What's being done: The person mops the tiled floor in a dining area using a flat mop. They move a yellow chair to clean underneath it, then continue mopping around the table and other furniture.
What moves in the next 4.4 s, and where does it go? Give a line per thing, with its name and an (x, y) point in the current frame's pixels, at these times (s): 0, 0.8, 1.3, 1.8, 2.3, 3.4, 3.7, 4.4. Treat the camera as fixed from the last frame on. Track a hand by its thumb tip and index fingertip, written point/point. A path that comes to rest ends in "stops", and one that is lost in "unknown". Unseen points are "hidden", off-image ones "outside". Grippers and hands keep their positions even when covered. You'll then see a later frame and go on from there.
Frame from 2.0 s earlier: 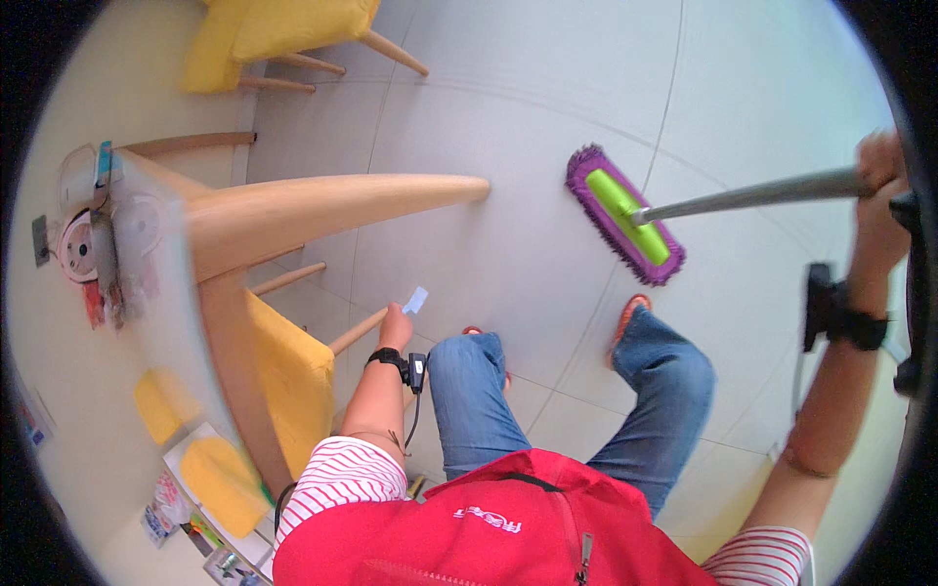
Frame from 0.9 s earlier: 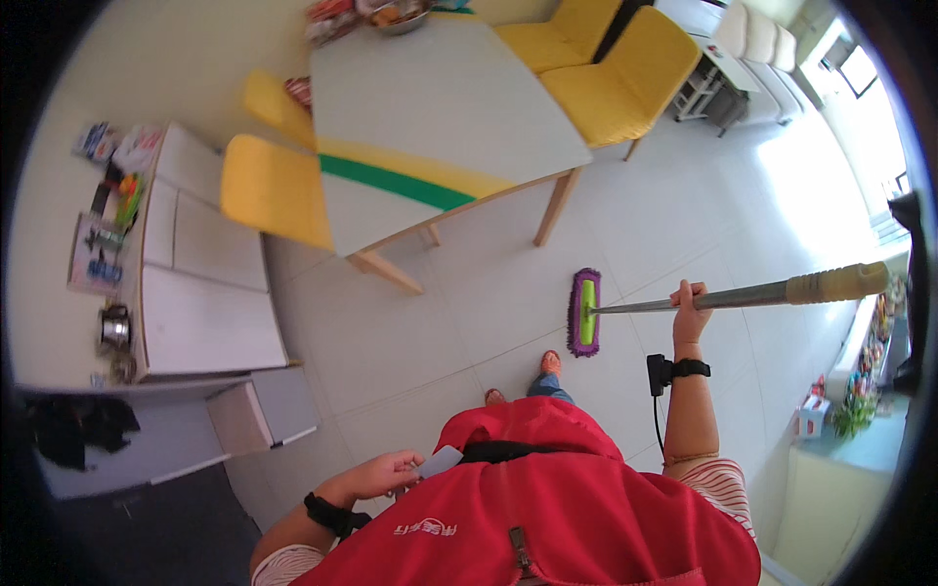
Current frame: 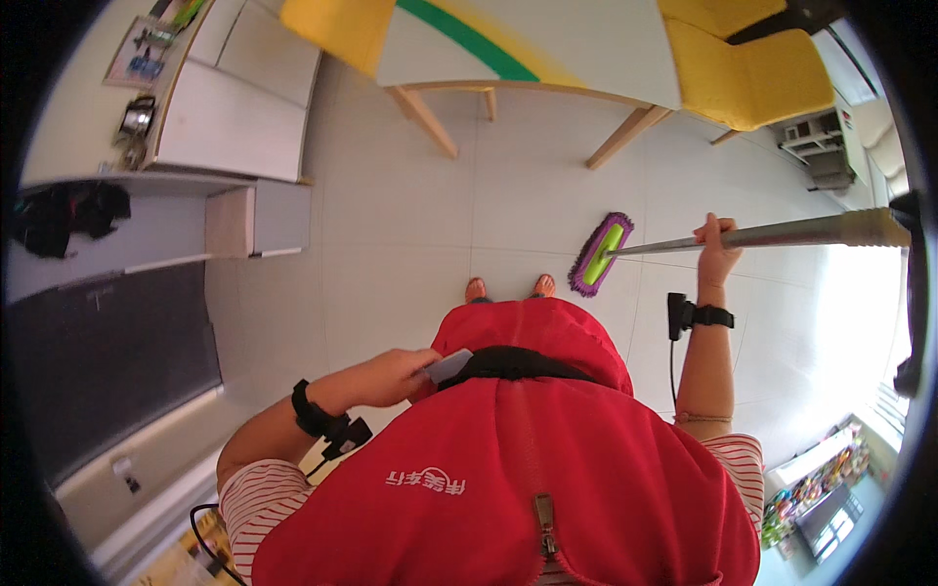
flat mop with purple and green head: (696, 243) (662, 233) (547, 268) (431, 319) (398, 195) (378, 211) (403, 301) (625, 246)
left hand: (426, 373)/(437, 372) (412, 424)/(423, 406) (396, 436)/(402, 418) (238, 401)/(258, 384) (156, 362)/(167, 349) (129, 255)/(137, 241) (209, 233)/(223, 235) (230, 82)/(309, 3)
right hand: (710, 214)/(710, 228) (662, 202)/(666, 214) (527, 267)/(540, 268) (440, 323)/(445, 317) (378, 226)/(379, 222) (375, 195)/(385, 196) (413, 280)/(425, 285) (539, 201)/(545, 204)

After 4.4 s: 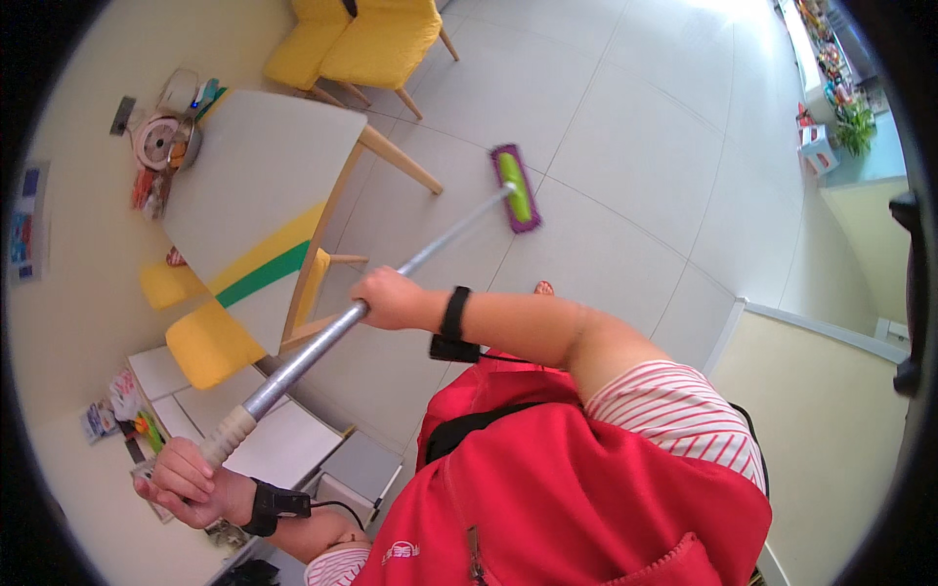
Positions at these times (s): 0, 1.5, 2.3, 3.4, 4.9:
flat mop with purple and green head: (396, 274) (460, 170) (650, 173) (525, 135) (574, 41)
left hand: (165, 493)/(149, 467) (172, 157)/(178, 122) outside (284, 61)/(299, 42) (454, 50)/(459, 44)
right hand: (367, 311)/(372, 307) (410, 188)/(415, 188) (578, 148)/(582, 153) (486, 154)/(495, 155) (525, 75)/(526, 78)

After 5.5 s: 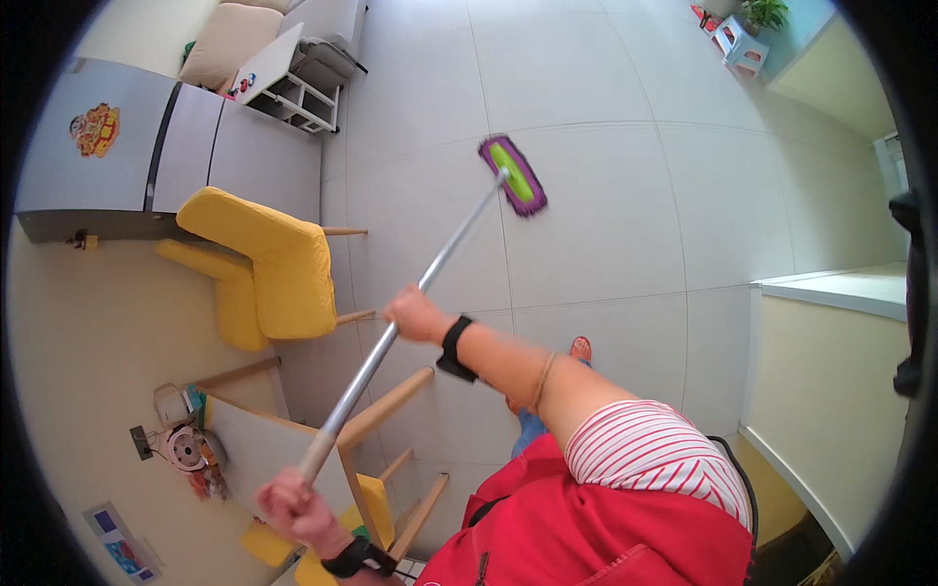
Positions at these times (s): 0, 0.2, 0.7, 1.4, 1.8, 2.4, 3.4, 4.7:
flat mop with purple and green head: (428, 278) (453, 205) (622, 330) (648, 297) (766, 289) (755, 436) (507, 103) (291, 112)
left hand: (282, 488)/(278, 477) (343, 390)/(347, 375) (337, 251)/(386, 230) (355, 364)/(378, 335) (770, 164)/(794, 152) (779, 368)/(784, 364) (401, 392)/(399, 383) (221, 232)/(217, 240)
right hand: (400, 319)/(402, 321) (429, 238)/(428, 241) (571, 318)/(582, 313) (573, 274)/(581, 274) (701, 254)/(706, 257) (715, 410)/(721, 413) (480, 120)/(504, 121) (302, 133)/(306, 126)

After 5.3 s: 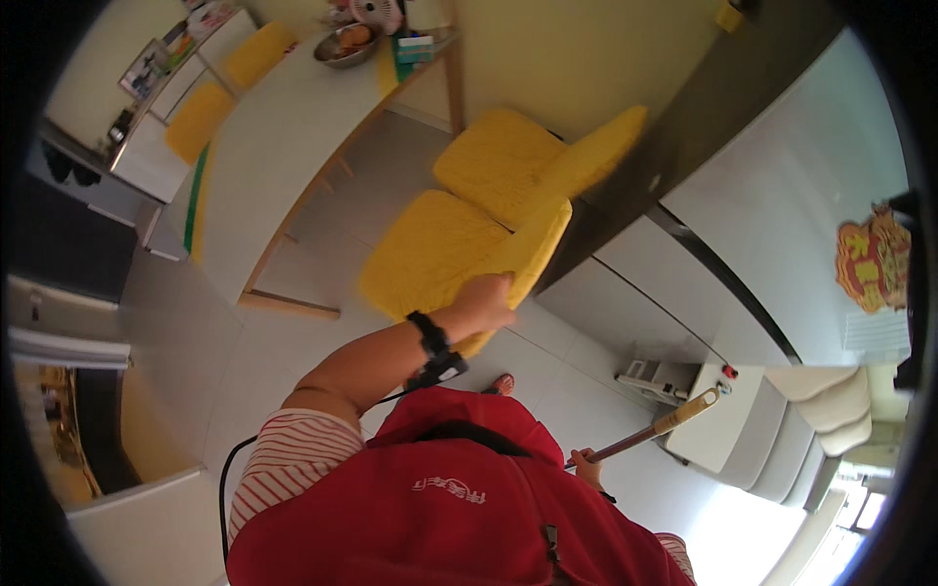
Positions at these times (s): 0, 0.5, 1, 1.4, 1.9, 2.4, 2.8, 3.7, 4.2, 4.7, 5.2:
flat mop with purple and green head: (619, 447) (595, 381) (549, 315) (538, 318) (562, 363) (577, 370) (593, 394) (573, 246) (569, 234) (598, 294) (538, 260)
yellow chair with wooden legs: (462, 264) (420, 248) (366, 226) (342, 237) (330, 228) (331, 239) stops
yellow chair with wooden legs: (528, 161) (528, 161) (528, 161) (528, 161) (528, 161) (528, 161) (528, 160) (442, 137) (428, 123) (427, 117) (420, 125)
left hand: (509, 311)/(508, 290) (387, 245)/(394, 226) (315, 240)/(324, 227) (314, 262)/(315, 242) (328, 214)/(329, 189) (575, 184)/(584, 155) (566, 181)/(574, 150) (383, 139)/(382, 131) (408, 128)/(401, 122) (416, 120)/(410, 112) (398, 119)/(399, 102)
right hand: (573, 452)/(574, 457) (540, 408)/(545, 415) (502, 351)/(509, 355) (499, 344)/(506, 348) (515, 377)/(521, 384) (532, 380)/(535, 388) (544, 362)/(546, 370) (532, 263)/(537, 269) (533, 262)/(538, 268) (547, 304)/(555, 309) (508, 295)/(515, 301)

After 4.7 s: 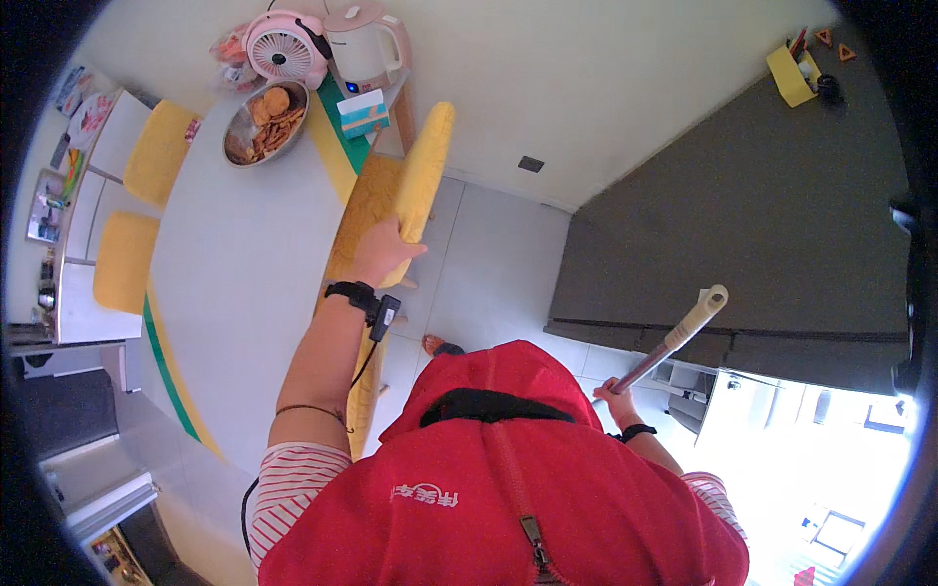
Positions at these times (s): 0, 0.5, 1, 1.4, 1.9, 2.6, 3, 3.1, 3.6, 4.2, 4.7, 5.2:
flat mop with purple and green head: (639, 372) (586, 366) (445, 502) (375, 513) (465, 346) (543, 410) (443, 516) (436, 527) (482, 583) (420, 534) (494, 460) (449, 457)
left hand: (418, 249)/(401, 231) (453, 343)/(430, 296) (228, 567)/(251, 570) outside (423, 539)/(425, 509) (473, 564)/(517, 561) outside outside outside outside (340, 532)/(354, 538) (265, 528)/(268, 534)
right hand: (594, 391)/(602, 393) (567, 409)/(575, 412) (445, 461)/(446, 455) (361, 468)/(359, 464) (421, 319)/(427, 315) (493, 356)/(501, 357) (413, 443)/(422, 442) (410, 457)/(418, 456) (471, 533)/(476, 534) (407, 469)/(410, 468) (458, 421)/(464, 426) (409, 421)/(415, 422)

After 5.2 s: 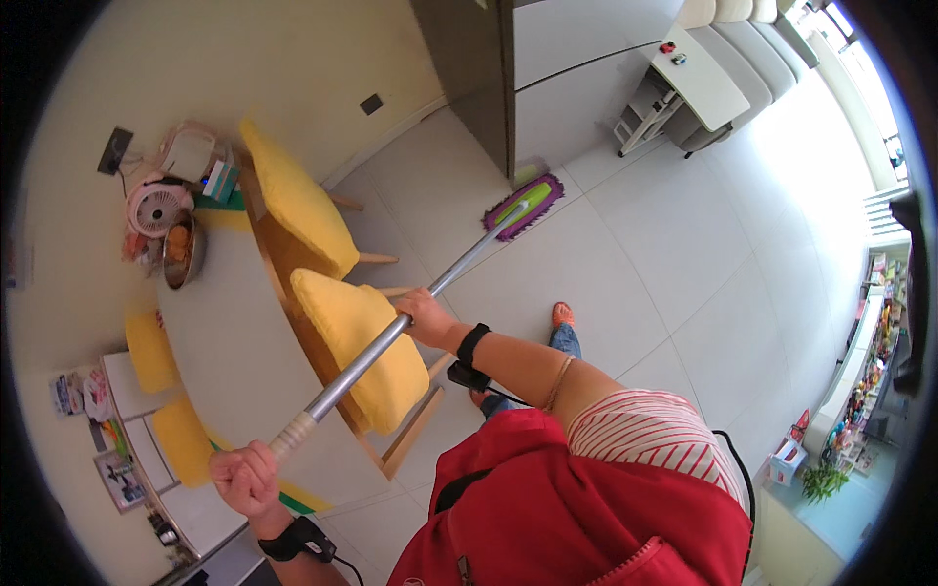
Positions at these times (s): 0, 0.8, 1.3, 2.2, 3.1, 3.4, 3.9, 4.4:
flat mop with purple and green head: (425, 297) (485, 298) (477, 412) (664, 359) (719, 396) (712, 271) (769, 302) (733, 478)
left hand: (252, 461)/(249, 460) (322, 422)/(334, 411) (283, 487)/(283, 478) (521, 351)/(584, 320) (755, 281)/(770, 274) (658, 64)/(673, 45) (846, 149)/(852, 151) (805, 419)/(802, 425)
right hand: (408, 320)/(411, 314) (478, 297)/(484, 291) (480, 384)/(485, 380) (599, 335)/(599, 333) (675, 375)/(676, 376) (650, 248)/(653, 248) (741, 270)/(740, 270) (702, 456)/(702, 462)

